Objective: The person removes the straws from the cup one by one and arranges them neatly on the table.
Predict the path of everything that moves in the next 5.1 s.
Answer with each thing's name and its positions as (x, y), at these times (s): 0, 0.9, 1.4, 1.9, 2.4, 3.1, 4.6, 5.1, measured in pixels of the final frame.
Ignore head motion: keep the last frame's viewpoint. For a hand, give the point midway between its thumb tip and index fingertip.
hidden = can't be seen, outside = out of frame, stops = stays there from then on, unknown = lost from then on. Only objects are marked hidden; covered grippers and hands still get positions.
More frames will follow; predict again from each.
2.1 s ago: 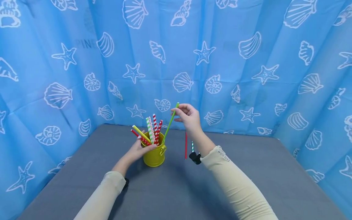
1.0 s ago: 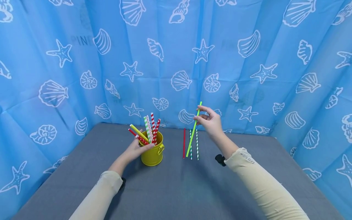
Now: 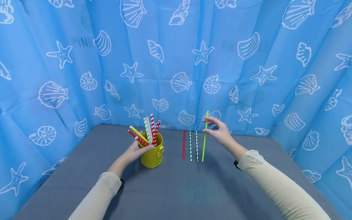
lime green straw: (205, 136) (206, 146) (205, 146) (206, 148) (206, 147) (205, 147) (200, 145) (200, 145)
right hand: (207, 123) (208, 134) (205, 138) (207, 142) (208, 150) (206, 149) (194, 137) (172, 130)

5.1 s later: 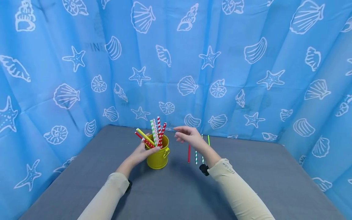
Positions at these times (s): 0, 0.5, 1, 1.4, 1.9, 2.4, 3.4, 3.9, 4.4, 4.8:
plain red straw: (142, 137) (142, 137) (142, 137) (142, 137) (142, 137) (144, 139) (163, 128) (173, 120) (184, 131) (191, 134)
right hand: (178, 132) (172, 132) (161, 133) (150, 133) (143, 136) (141, 137) (168, 115) (182, 103) (190, 108) (195, 112)

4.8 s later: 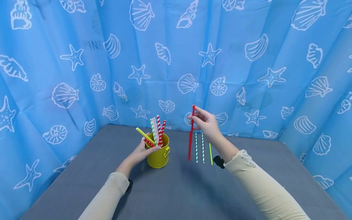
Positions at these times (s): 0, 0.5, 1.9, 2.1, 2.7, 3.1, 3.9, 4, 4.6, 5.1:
plain red straw: (191, 133) (202, 137) (218, 142) (219, 144) (218, 149) stops
right hand: (196, 111) (204, 119) (218, 132) (220, 135) (218, 141) (217, 143) (217, 146) (217, 146) (218, 146) (219, 145)

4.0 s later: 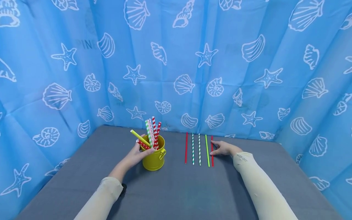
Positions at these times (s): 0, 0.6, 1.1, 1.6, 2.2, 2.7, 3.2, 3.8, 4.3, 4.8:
right hand: (213, 148) (215, 148) (216, 147) (213, 142) (177, 130) (154, 127) (154, 126) (148, 127) (146, 131) (147, 130)

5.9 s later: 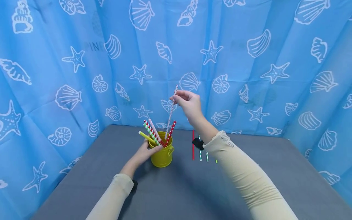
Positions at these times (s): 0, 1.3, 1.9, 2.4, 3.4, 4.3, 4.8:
white patterned straw: (171, 112) (219, 137) (229, 146) (227, 150) stops
right hand: (177, 95) (219, 121) (230, 131) (227, 138) (226, 141) (228, 151) (228, 150)

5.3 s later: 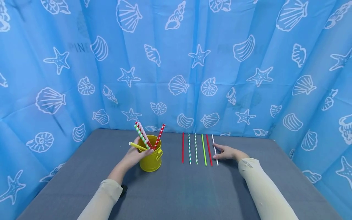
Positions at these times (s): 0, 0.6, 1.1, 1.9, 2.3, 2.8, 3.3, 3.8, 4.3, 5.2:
red straw with white dots: (159, 136) (159, 136) (159, 136) (159, 136) (159, 136) (158, 137) (161, 135) (171, 128) (188, 142) (187, 174)
right hand: (217, 151) (211, 143) (189, 137) (176, 134) (169, 130) (163, 128) (166, 124) (182, 113) (196, 119) (190, 149)

